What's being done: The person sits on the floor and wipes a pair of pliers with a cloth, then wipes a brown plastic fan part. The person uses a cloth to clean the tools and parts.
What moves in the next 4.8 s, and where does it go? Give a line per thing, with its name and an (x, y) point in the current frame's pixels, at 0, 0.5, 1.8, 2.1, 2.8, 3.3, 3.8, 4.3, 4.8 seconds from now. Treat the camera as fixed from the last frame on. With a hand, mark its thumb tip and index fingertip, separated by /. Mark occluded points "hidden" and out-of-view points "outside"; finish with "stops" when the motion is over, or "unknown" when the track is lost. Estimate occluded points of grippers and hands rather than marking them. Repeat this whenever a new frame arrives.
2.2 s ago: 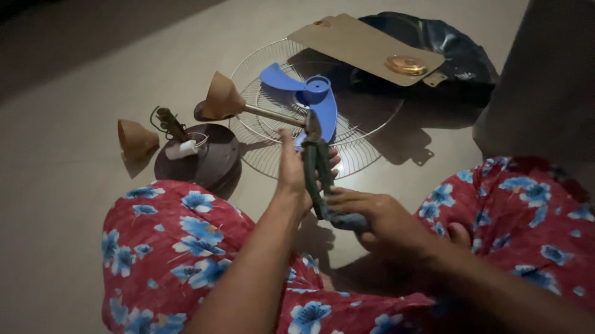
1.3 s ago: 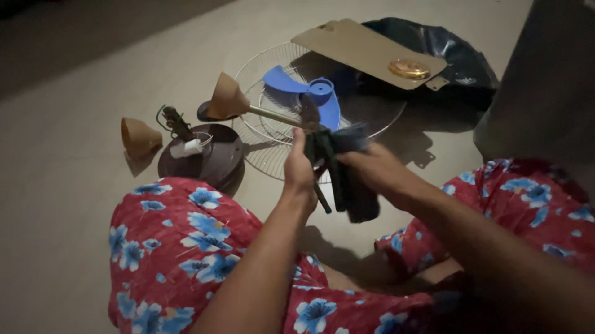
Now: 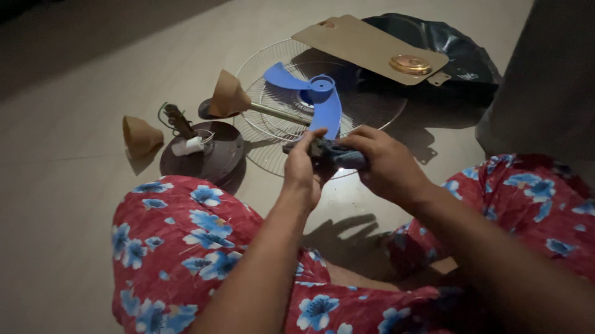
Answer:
pliers with dark green handles: (321, 151) (306, 149) (305, 148) (307, 162) (321, 175) (310, 165) (325, 158) (320, 143) (336, 153)
dark blue-grey checked cloth: (346, 157) (326, 150) (327, 151) (349, 171) (333, 152) (360, 172) (377, 186) (365, 178) (393, 91)
left hand: (306, 132)/(321, 128) (302, 132)/(328, 127) (280, 131)/(314, 140) (252, 132)/(284, 146) (264, 122)/(298, 149) (250, 119)/(284, 142) (306, 123)/(313, 125) (333, 144)/(339, 137) (344, 163)/(357, 154)
right hand: (359, 163)/(343, 145) (351, 153)/(327, 130) (334, 164)/(323, 130) (359, 188)/(348, 166) (316, 168)/(325, 172) (336, 181)/(349, 194) (356, 178)/(362, 209) (340, 176)/(348, 204) (399, 111)/(389, 97)

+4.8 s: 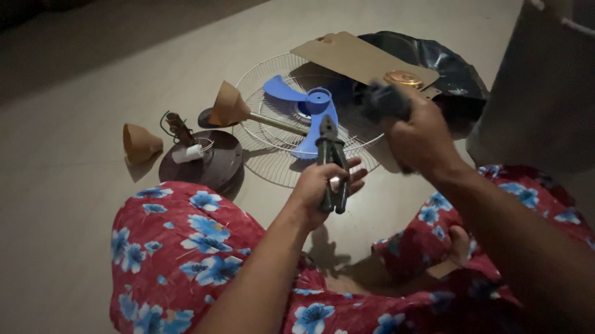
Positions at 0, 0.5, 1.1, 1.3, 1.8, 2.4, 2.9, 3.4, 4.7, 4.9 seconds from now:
pliers with dark green handles: (331, 162) (342, 166) (337, 162) (355, 173) (337, 168) (340, 166) (336, 162) (326, 159) (336, 171) (340, 167)
dark blue-grey checked cloth: (386, 104) (356, 135) (364, 155) (409, 109) (366, 160) (381, 136) (376, 133) (367, 154) (339, 135) (366, 92)
left hand: (339, 172)/(351, 163) (344, 178)/(358, 159) (355, 172)/(339, 164) (362, 203)/(342, 176) (338, 193)/(322, 161) (328, 191)/(329, 156) (323, 186)/(325, 153) (335, 183)/(314, 164) (333, 168)/(342, 168) (337, 171)/(346, 170)
right hand: (391, 123)/(382, 110) (361, 138)/(344, 115) (384, 149)/(351, 136) (413, 116)/(394, 88) (368, 162)/(353, 143) (368, 130)/(370, 125) (361, 141)/(365, 132) (362, 163)/(364, 149) (341, 141)/(322, 132) (365, 102)/(352, 90)

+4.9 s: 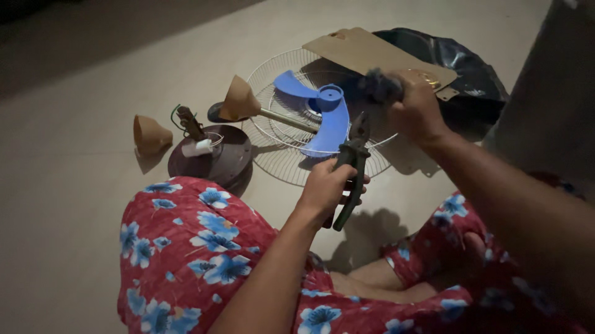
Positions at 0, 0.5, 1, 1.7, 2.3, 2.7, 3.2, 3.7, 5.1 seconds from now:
pliers with dark green handles: (352, 165) (355, 167) (340, 172) (357, 159) (340, 202) (318, 181) (331, 162) (313, 177) (338, 186)
dark blue-grey checked cloth: (382, 88) (375, 121) (359, 159) (383, 176) (369, 207) (359, 187) (398, 182) (327, 184) (358, 202)
left hand: (349, 169)/(358, 169) (350, 156)/(364, 170) (334, 153)/(346, 171) (333, 146)/(320, 142) (289, 138)/(306, 157) (253, 140)/(275, 154) (263, 127)/(281, 147) (264, 151)/(284, 164) (287, 135)/(318, 150)
right hand: (381, 99)/(368, 85) (379, 84)/(362, 99) (352, 145)/(346, 151) (363, 164)/(360, 166) (331, 190)/(338, 204) (342, 210)/(345, 193) (376, 172)/(391, 196) (335, 191)/(334, 175) (349, 227)/(348, 193)

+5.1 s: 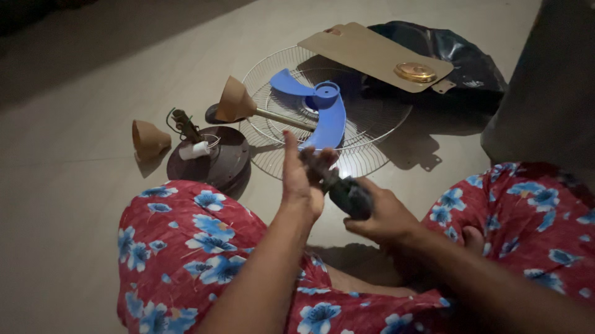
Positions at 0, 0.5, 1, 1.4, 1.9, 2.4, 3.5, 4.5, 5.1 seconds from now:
pliers with dark green handles: (335, 184) (381, 161) (385, 159) (354, 190) (338, 189) (368, 188) (352, 177) (372, 179) (367, 146)
dark blue-grey checked cloth: (355, 199) (371, 202) (337, 186) (324, 162) (316, 139) (352, 127) (324, 159) (363, 149) (381, 166)
left hand: (283, 135)/(314, 149) (369, 168)/(380, 189) (311, 160)/(332, 167) (304, 133)/(329, 144) (298, 107)/(314, 127) (371, 136)/(368, 121) (306, 131)/(327, 140) (349, 177)/(372, 146) (376, 196)/(390, 173)
right hand: (347, 225)/(345, 191) (375, 188)/(367, 178) (387, 182)/(374, 155) (355, 172)/(337, 194) (345, 175)/(328, 203) (376, 154)/(345, 188) (356, 172)/(350, 192) (364, 182)/(356, 183) (382, 162)/(363, 175)

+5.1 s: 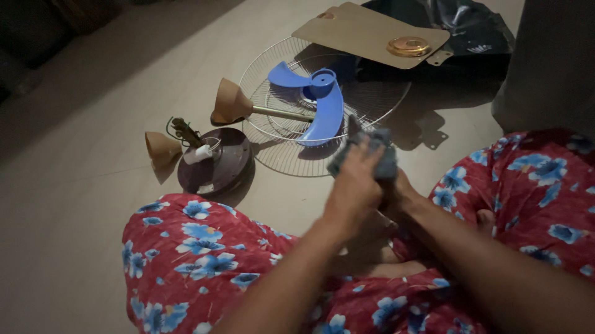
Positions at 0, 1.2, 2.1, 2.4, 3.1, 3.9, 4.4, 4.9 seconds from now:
pliers with dark green handles: (358, 135) (370, 165) (379, 155) (382, 159) (402, 125) (387, 148) (398, 131) (400, 125)
dark blue-grey checked cloth: (367, 155) (356, 129) (384, 188) (353, 144) (366, 142) (382, 118) (373, 158) (354, 153)
left hand: (365, 185)/(377, 161) (342, 152)/(348, 111) (366, 211)/(383, 180) (344, 173)/(353, 136) (352, 169)/(366, 132) (362, 150)/(377, 111) (355, 179)/(369, 154) (367, 179)/(379, 163)
right hand: (375, 150)/(358, 164) (371, 140)/(358, 154) (389, 141)/(365, 146) (393, 130)/(373, 137) (412, 95)/(390, 111) (398, 110)/(385, 116) (410, 103)/(388, 114) (414, 106)/(389, 110)

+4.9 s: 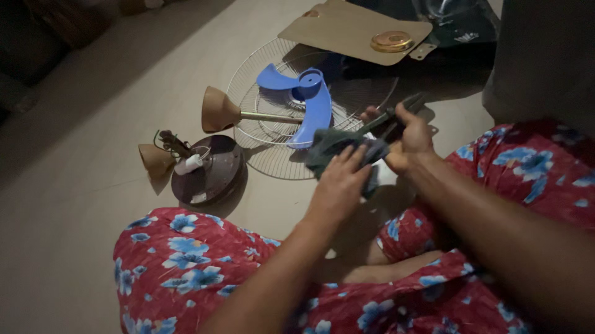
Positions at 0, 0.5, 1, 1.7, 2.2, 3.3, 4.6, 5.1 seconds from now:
pliers with dark green handles: (389, 122) (383, 133) (373, 135) outside outside hidden hidden hidden
dark blue-grey checked cloth: (342, 156) (362, 145) (358, 163) (297, 163) (435, 94) (409, 94) (321, 140) (319, 154)
left hand: (357, 181)/(369, 165) (371, 141)/(370, 140) (363, 156)/(348, 136) (292, 130)/(298, 124) (416, 38)/(451, 53) (377, 51)/(398, 61) (286, 106)/(308, 107) (298, 130)/(321, 132)
right hand: (402, 102)/(377, 108) (393, 113)/(365, 118) (380, 120)/(352, 129) outside outside outside outside (312, 185)/(308, 138)

